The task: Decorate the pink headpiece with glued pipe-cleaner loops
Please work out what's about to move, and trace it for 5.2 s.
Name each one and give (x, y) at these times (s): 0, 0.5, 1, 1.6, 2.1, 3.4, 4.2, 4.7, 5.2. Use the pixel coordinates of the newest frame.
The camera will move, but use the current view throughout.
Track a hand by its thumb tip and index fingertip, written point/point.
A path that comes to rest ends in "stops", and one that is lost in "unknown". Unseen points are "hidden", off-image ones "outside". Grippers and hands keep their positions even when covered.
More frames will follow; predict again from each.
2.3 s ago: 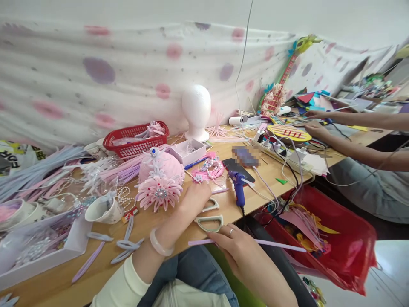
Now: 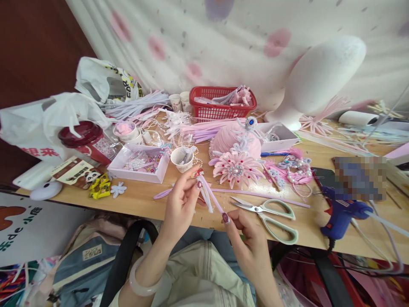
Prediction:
short pink pipe cleaner piece: (214, 198) (211, 204) (215, 202) (213, 203) (214, 201) (213, 202) (216, 197) (220, 194) (233, 189)
left hand: (200, 183)/(200, 169) (202, 182)/(200, 175) (206, 185)/(206, 180) (205, 186)/(209, 176) (208, 188)/(211, 177) (208, 186)/(206, 176) (207, 182)/(203, 174) (208, 179)/(202, 175) (210, 189)/(225, 178)
right hand: (225, 216)/(223, 228) (222, 223)/(223, 237) (224, 219)/(214, 205) (223, 218)/(212, 206) (222, 216)/(215, 207) (224, 218)/(215, 212) (226, 210)/(220, 205) (231, 209)/(223, 203) (248, 209)/(242, 212)

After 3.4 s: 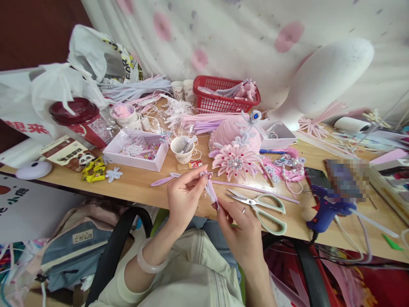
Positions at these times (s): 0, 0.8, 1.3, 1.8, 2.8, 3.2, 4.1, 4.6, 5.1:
short pink pipe cleaner piece: (212, 192) (215, 187) (220, 185) (233, 180) (254, 227) (256, 228) (251, 219) (249, 215) (247, 203)
pale blue pipe-cleaner loop: (209, 188) (211, 185) (211, 182) (201, 186) (181, 193) stops
left hand: (208, 176)/(207, 166) (208, 172)/(204, 164) (210, 169)/(203, 165) (210, 179)/(227, 169) (266, 227)/(263, 229) (279, 237)/(266, 230) (274, 251)/(252, 242) (247, 227)/(250, 223) (234, 209)/(237, 217)
right hand: (221, 207)/(213, 202) (224, 200)/(218, 195) (229, 199)/(222, 193) (246, 199)/(239, 203) (257, 206)/(250, 202) (259, 203)/(252, 208) (275, 205)/(257, 204) (268, 200)/(256, 207) (247, 195)/(244, 205)

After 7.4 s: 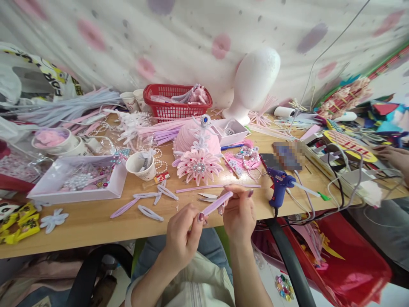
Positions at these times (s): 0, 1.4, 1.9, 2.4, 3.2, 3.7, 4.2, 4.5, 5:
short pink pipe cleaner piece: (217, 204) (202, 212) hidden hidden (197, 206) (201, 203) (204, 202) (206, 202) (209, 201)
left hand: (196, 213)/(205, 226) (193, 213)/(196, 214) (196, 222)/(187, 225) (189, 209)/(186, 220) (194, 201)/(189, 213) (196, 203)/(190, 206) unknown
right hand: (246, 188)/(224, 190) (205, 217)/(205, 222) (203, 221)/(201, 231) (204, 215)/(205, 230) (199, 211)/(199, 219) (200, 206)/(200, 216) (202, 214)/(198, 219) (201, 208)/(200, 216) (195, 203)/(199, 210)

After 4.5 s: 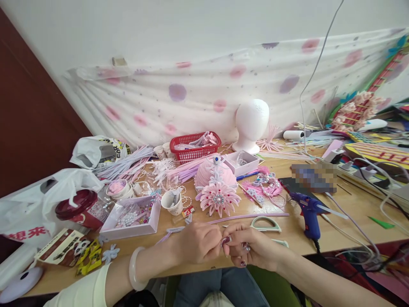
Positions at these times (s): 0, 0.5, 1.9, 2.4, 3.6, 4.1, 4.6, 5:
short pink pipe cleaner piece: (229, 232) (231, 231) (226, 221) (230, 220) (225, 233) (214, 228) (211, 228) (201, 225)
left hand: (223, 248)/(213, 249) (221, 224)/(215, 241) (215, 218)/(218, 240) (218, 224)/(225, 242) (211, 225)/(216, 248) (203, 215)/(204, 230) (199, 215)/(201, 231) (189, 213)/(193, 227)
right hand: (224, 237)/(225, 246) (219, 233)/(224, 242) (235, 214)/(232, 227) (247, 208)/(239, 220) (241, 224)/(242, 246) (227, 230)/(226, 248) (225, 230)/(223, 250) (237, 223)/(229, 246)

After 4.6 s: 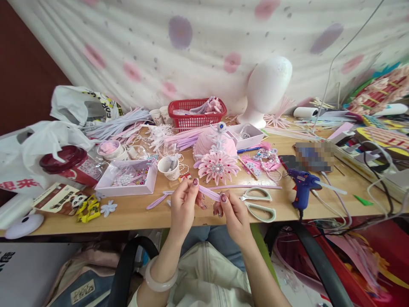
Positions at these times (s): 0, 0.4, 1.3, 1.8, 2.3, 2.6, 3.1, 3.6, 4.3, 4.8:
short pink pipe cleaner piece: (209, 193) (200, 190) (224, 194) (224, 198) (214, 197) (209, 197) (199, 190) (203, 194) (201, 181) (203, 177)
scissors with pale green handles: (249, 201) (249, 201) (249, 201) (249, 201) (249, 201) (249, 201) (247, 200) (251, 216) (232, 217) (234, 214)
left hand: (199, 179)/(199, 194) (188, 177)/(190, 191) (210, 191)/(212, 210) (209, 193)/(211, 213) (202, 191)/(202, 210) (199, 186)/(202, 194) (193, 182)/(194, 189) (193, 181)/(201, 187) (190, 165)/(196, 174) (193, 161)/(197, 171)
right hand: (223, 196)/(218, 212) (236, 190)/(224, 209) (237, 189)/(218, 208) (249, 187)/(233, 204) (231, 193)/(228, 208) (222, 200)/(222, 214) (259, 208)/(248, 198) (242, 224)/(252, 218) (218, 227)/(238, 223) (221, 220)/(240, 218)

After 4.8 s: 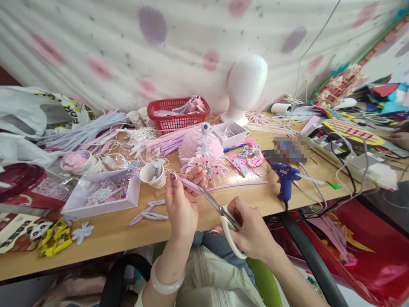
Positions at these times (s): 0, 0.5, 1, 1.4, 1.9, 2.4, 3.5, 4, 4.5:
short pink pipe cleaner piece: (190, 184) (191, 184) (191, 184) (192, 185) (197, 184) (197, 184) (199, 186) (202, 187) (200, 190)
scissors with pale green handles: (226, 217) (227, 216) (226, 215) (230, 216) (230, 215) (231, 214) (233, 217) (237, 217) (252, 211)
left hand: (177, 169)/(183, 177) (179, 168)/(185, 176) (179, 167)/(186, 176) (181, 168)/(187, 177) (189, 168)/(193, 177) (189, 168)/(193, 177) (192, 169)/(195, 179) (195, 169)/(197, 180) (187, 173)/(192, 180)
right hand: (213, 226)/(232, 220) (214, 224)/(232, 220) (215, 221)/(233, 219) (217, 228)/(235, 218) (218, 223)/(237, 218) (218, 221)/(237, 219) (218, 226)/(241, 223) (220, 224)/(243, 222) (236, 215)/(256, 215)

